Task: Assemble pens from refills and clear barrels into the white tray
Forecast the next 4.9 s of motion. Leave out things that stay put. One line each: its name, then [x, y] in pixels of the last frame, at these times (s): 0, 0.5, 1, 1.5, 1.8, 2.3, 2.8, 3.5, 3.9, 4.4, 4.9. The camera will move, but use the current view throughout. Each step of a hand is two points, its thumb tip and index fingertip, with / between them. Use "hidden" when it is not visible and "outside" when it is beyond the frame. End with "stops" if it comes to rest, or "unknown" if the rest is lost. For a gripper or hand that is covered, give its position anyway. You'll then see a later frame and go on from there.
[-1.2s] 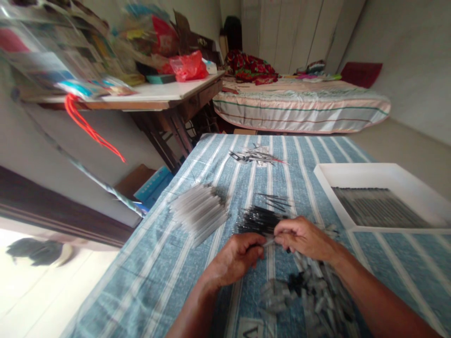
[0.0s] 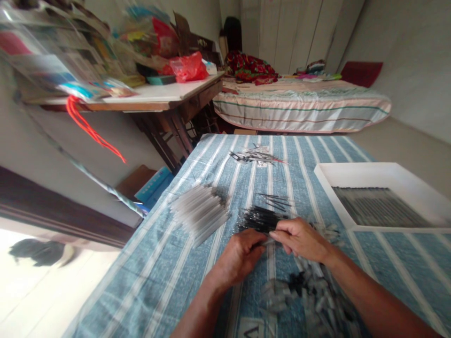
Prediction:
clear pen barrel: [264, 242] [248, 225] [245, 219] [236, 228] [242, 229] [245, 229] [251, 226] [359, 204] [361, 204] hidden hidden
translucent pen cap: hidden hidden [266, 273] [263, 253] [268, 253] [264, 246] hidden hidden hidden hidden hidden
left hand: [262, 249]/[271, 251] [248, 229]/[248, 230] [249, 225]/[245, 230] [235, 218]/[229, 219] [241, 220]/[236, 221] [244, 221]/[243, 225] [255, 221]/[256, 226] [220, 219]/[217, 221] [218, 221]/[216, 227] [216, 226]/[217, 234] unknown
right hand: [272, 235]/[284, 248] [279, 278]/[278, 276] [271, 280]/[271, 282] [266, 261]/[270, 259] [263, 258]/[265, 256] [263, 249]/[268, 256] [258, 239]/[259, 245] [359, 205]/[359, 206] [354, 205]/[359, 210] [355, 202]/[365, 213] [276, 244]/[279, 252]

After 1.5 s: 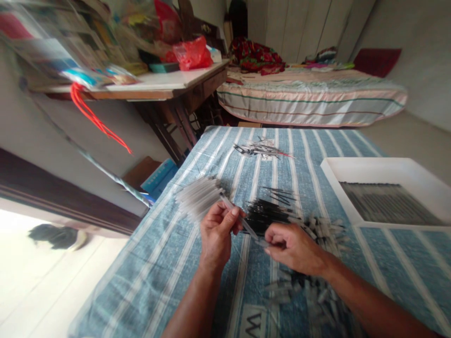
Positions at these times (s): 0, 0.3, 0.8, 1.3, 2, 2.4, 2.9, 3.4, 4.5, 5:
clear pen barrel: [240, 219] [246, 220] [249, 220] [254, 218] [366, 199] [368, 200] hidden hidden hidden hidden
clear pen barrel: hidden hidden hidden hidden hidden hidden hidden hidden [239, 218] [245, 227]
left hand: [239, 209]/[233, 210] [245, 212]/[240, 212] [248, 212]/[247, 217] [259, 213]/[260, 217] [223, 211]/[220, 212] [221, 212]/[219, 218] [219, 217]/[220, 225] unknown
right hand: [269, 252]/[273, 250] [266, 249]/[268, 247] [266, 241]/[271, 248] [261, 231]/[262, 236] [365, 200]/[365, 202] [360, 201]/[364, 206] [362, 197]/[372, 209] [279, 236]/[281, 244] [298, 212]/[294, 218] [295, 209]/[293, 216]

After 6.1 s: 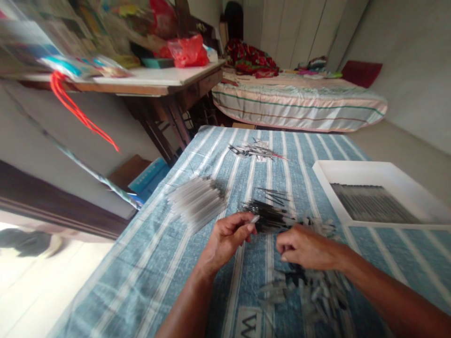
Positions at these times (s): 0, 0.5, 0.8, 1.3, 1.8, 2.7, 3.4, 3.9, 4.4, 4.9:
clear pen barrel: [250, 222] [258, 230] [259, 231] [258, 235] [258, 234] [259, 234] [259, 234] [258, 233] [252, 219] [241, 224]
left hand: [255, 227]/[258, 225] [262, 235]/[266, 235] [261, 236]/[267, 236] [261, 239]/[265, 242] [260, 240]/[263, 245] [260, 238]/[263, 242] [260, 238]/[263, 242] [260, 237]/[263, 239] [253, 228]/[251, 234] [248, 220]/[243, 223]
right hand: [285, 258]/[288, 261] [271, 226]/[271, 225] [270, 229]/[270, 231] [270, 233]/[268, 235] [268, 232]/[269, 238] [263, 231]/[273, 242] [264, 228]/[274, 240] [266, 228]/[272, 236] [271, 241]/[276, 246] [277, 267]/[279, 273]

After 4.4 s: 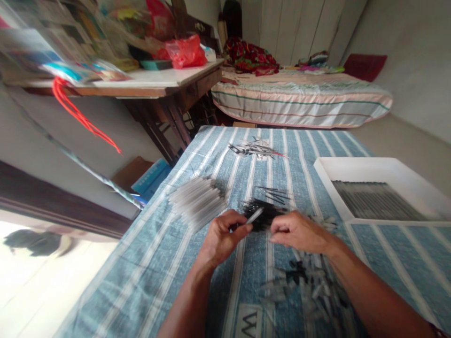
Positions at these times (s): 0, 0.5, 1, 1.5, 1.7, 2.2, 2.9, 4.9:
clear pen barrel: [252, 219] [241, 223] [239, 221] [241, 222] [242, 221] [243, 224] [309, 182] hidden
left hand: [252, 228]/[251, 233] [247, 220]/[242, 223] [240, 216]/[236, 216] [243, 216]/[239, 218] [244, 215]/[243, 219] [246, 215]/[244, 219] [238, 209]/[233, 208] [215, 218]/[217, 222]
right hand: [271, 240]/[276, 245] [278, 267]/[280, 272] [260, 243]/[266, 243] [258, 241]/[259, 242] [257, 237]/[259, 241] [257, 235]/[260, 240] [317, 195]/[316, 200] [324, 204]/[325, 210]

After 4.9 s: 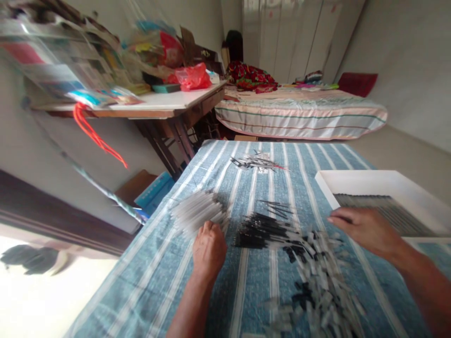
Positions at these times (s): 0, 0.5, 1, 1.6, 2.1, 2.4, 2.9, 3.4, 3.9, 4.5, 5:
clear pen barrel: hidden [224, 228] [233, 232] [235, 237] [241, 247] [241, 246] [248, 230] [248, 241] [258, 247] [259, 249] [259, 251]
black pen refill: hidden [250, 248] [261, 223] [263, 229] [262, 237] [259, 239] hidden hidden hidden hidden hidden
left hand: [218, 233]/[220, 237] [227, 230]/[230, 223] [237, 234]/[243, 227] [241, 239]/[248, 231] [246, 250]/[254, 257] [246, 249]/[253, 252] [245, 238]/[250, 224] [252, 243]/[257, 235] [261, 252]/[266, 242] [265, 254]/[269, 254] [264, 256]/[268, 259]
right hand: [328, 219]/[331, 225] [269, 255]/[265, 260] [287, 233]/[284, 235] [293, 232]/[287, 236] [289, 227]/[286, 234] [287, 231]/[283, 237] [294, 256]/[297, 263] [295, 257]/[297, 266] [275, 253]/[275, 252] [270, 249]/[268, 249] [268, 249]/[265, 254]

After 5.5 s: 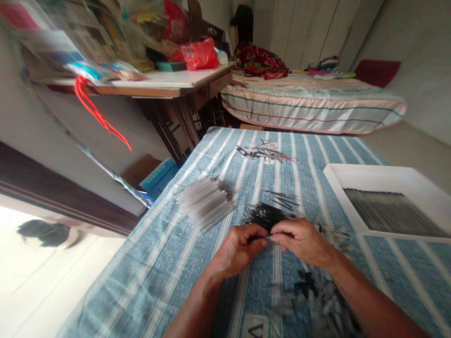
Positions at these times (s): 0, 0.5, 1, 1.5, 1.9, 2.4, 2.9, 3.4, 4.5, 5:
clear pen barrel: [263, 239] [263, 239] [265, 240] [265, 240] [265, 238] [268, 233] [252, 217] [241, 222] [244, 222] [247, 224]
left hand: [268, 243]/[271, 245] [268, 243]/[270, 245] [267, 244]/[266, 245] [267, 244]/[265, 245] [267, 244]/[266, 243] [265, 239]/[267, 244] [257, 223]/[250, 229] [243, 213]/[238, 217] [246, 213]/[242, 217] [249, 215]/[246, 220]
right hand: [270, 237]/[273, 246] [271, 236]/[282, 250] [270, 240]/[277, 247] [270, 237]/[279, 246] [270, 233]/[279, 246] [274, 225]/[287, 241] [296, 238]/[299, 243] [297, 245]/[297, 248] [305, 257]/[308, 258] [301, 250]/[300, 251]

